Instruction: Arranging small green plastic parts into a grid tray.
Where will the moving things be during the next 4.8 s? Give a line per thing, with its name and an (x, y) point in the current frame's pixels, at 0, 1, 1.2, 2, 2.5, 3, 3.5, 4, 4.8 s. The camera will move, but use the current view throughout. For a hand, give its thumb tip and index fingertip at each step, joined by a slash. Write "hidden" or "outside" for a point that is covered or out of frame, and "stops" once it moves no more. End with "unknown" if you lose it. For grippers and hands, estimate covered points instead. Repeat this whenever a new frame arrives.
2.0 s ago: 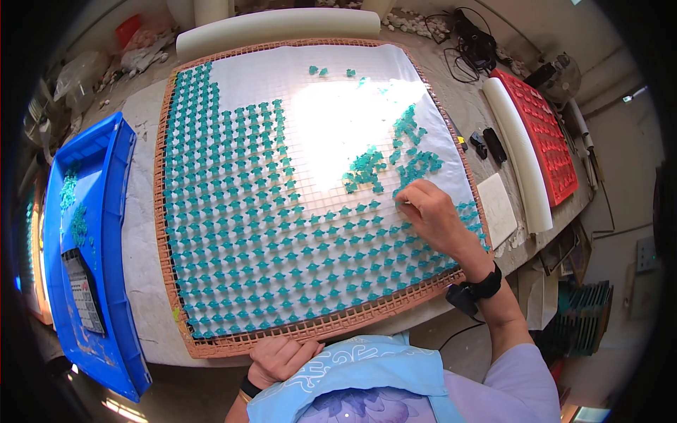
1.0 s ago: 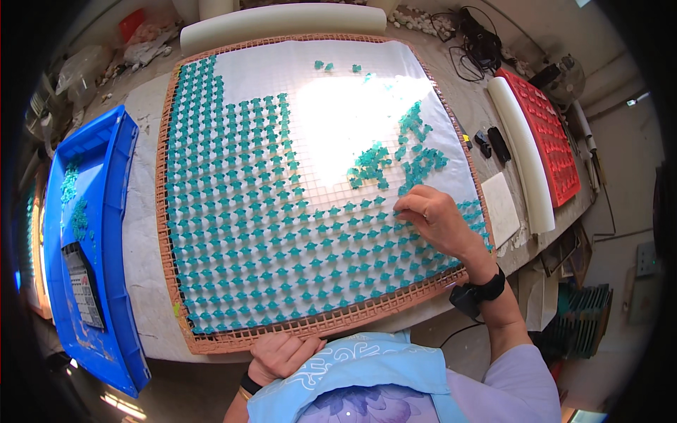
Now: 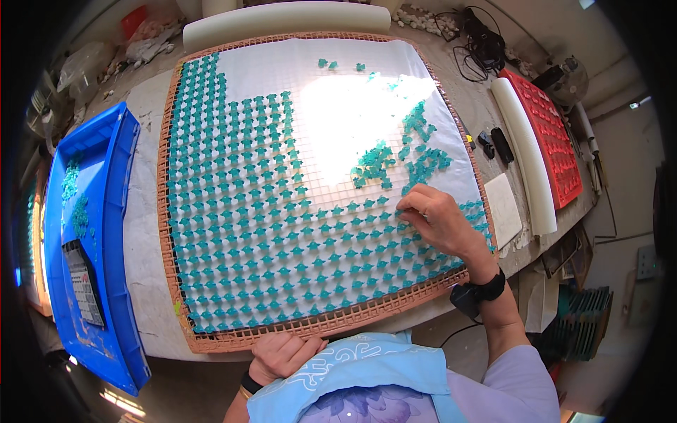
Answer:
small green plastic part: hidden (408, 188) (405, 191) (398, 198) stops
small green plastic part: hidden hidden hidden hidden hidden (422, 192) (420, 190) (417, 204) (413, 208)
right hand: (404, 216)/(403, 210) (417, 194)/(413, 191) (417, 197)/(412, 194) (400, 203)/(402, 194) (402, 201)/(399, 194) (428, 198)/(426, 189) (434, 198)/(428, 193) (421, 209)/(421, 201) (417, 214)/(417, 205)

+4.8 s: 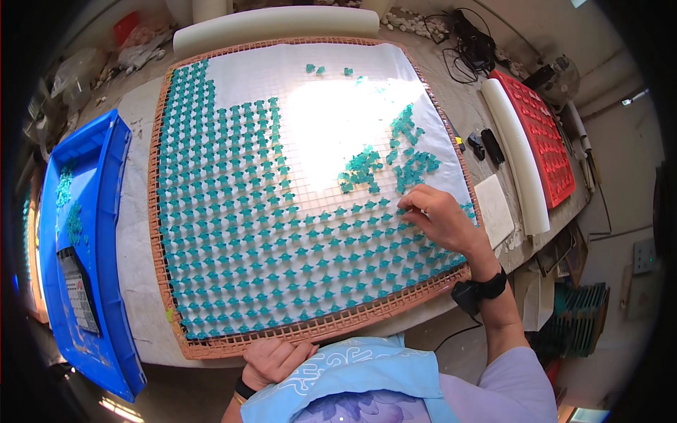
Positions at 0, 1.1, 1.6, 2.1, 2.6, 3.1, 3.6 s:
right hand: (406, 218)/(405, 208) (409, 199)/(397, 188) (409, 202)/(404, 191) (405, 197)/(408, 192) (410, 201)/(409, 193) (406, 200)/(406, 195) (403, 203)/(404, 197)

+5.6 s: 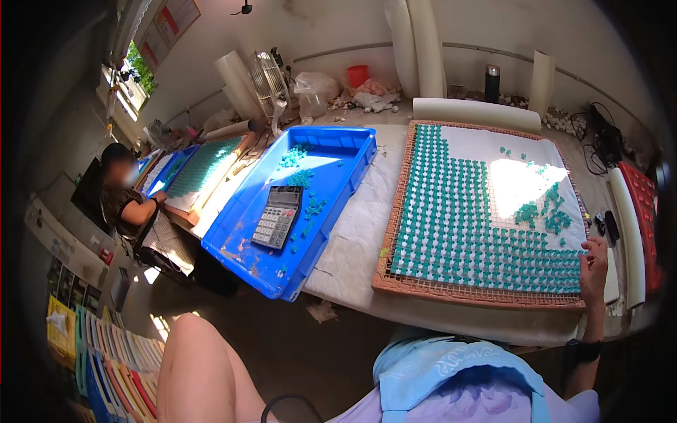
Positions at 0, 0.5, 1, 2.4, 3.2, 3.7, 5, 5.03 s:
small green plastic part: hidden hidden hidden hidden (559, 235) (556, 237) (553, 253) (553, 253)
right hand: (583, 257)/(584, 246) (587, 269)/(587, 259) (571, 249)/(570, 245) (550, 255)/(550, 249) (561, 240)/(562, 233) (558, 240)/(560, 235) (556, 256)/(556, 250) (556, 256)/(555, 249)

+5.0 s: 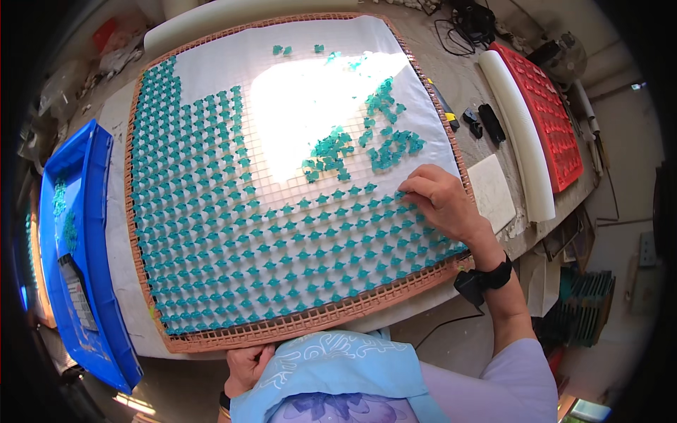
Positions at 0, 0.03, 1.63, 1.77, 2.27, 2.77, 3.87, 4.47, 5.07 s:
small green plastic part: hidden hidden (418, 181) (415, 185) (408, 192) stops
small green plastic part: hidden hidden hidden hidden hidden (400, 157) (416, 185) stops
right hand: (408, 198)/(404, 190) (407, 198)/(404, 190) (425, 185)/(423, 176) (422, 187)/(422, 179) (415, 193)/(416, 187) (410, 159)/(402, 152) (424, 185)/(422, 179) (427, 188)/(425, 181) (421, 156)/(418, 151)

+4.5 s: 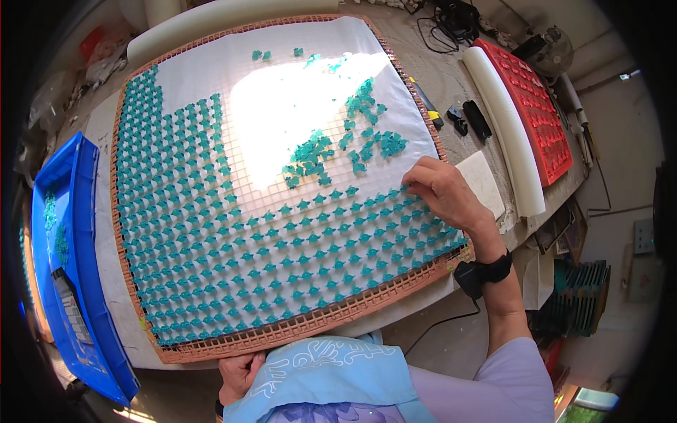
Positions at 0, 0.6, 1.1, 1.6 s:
small green plastic part: hidden (397, 153) (397, 153) (427, 165)
right hand: (413, 188)/(411, 182) (406, 156)/(402, 152) (406, 159)/(400, 152) (430, 170)/(427, 158)

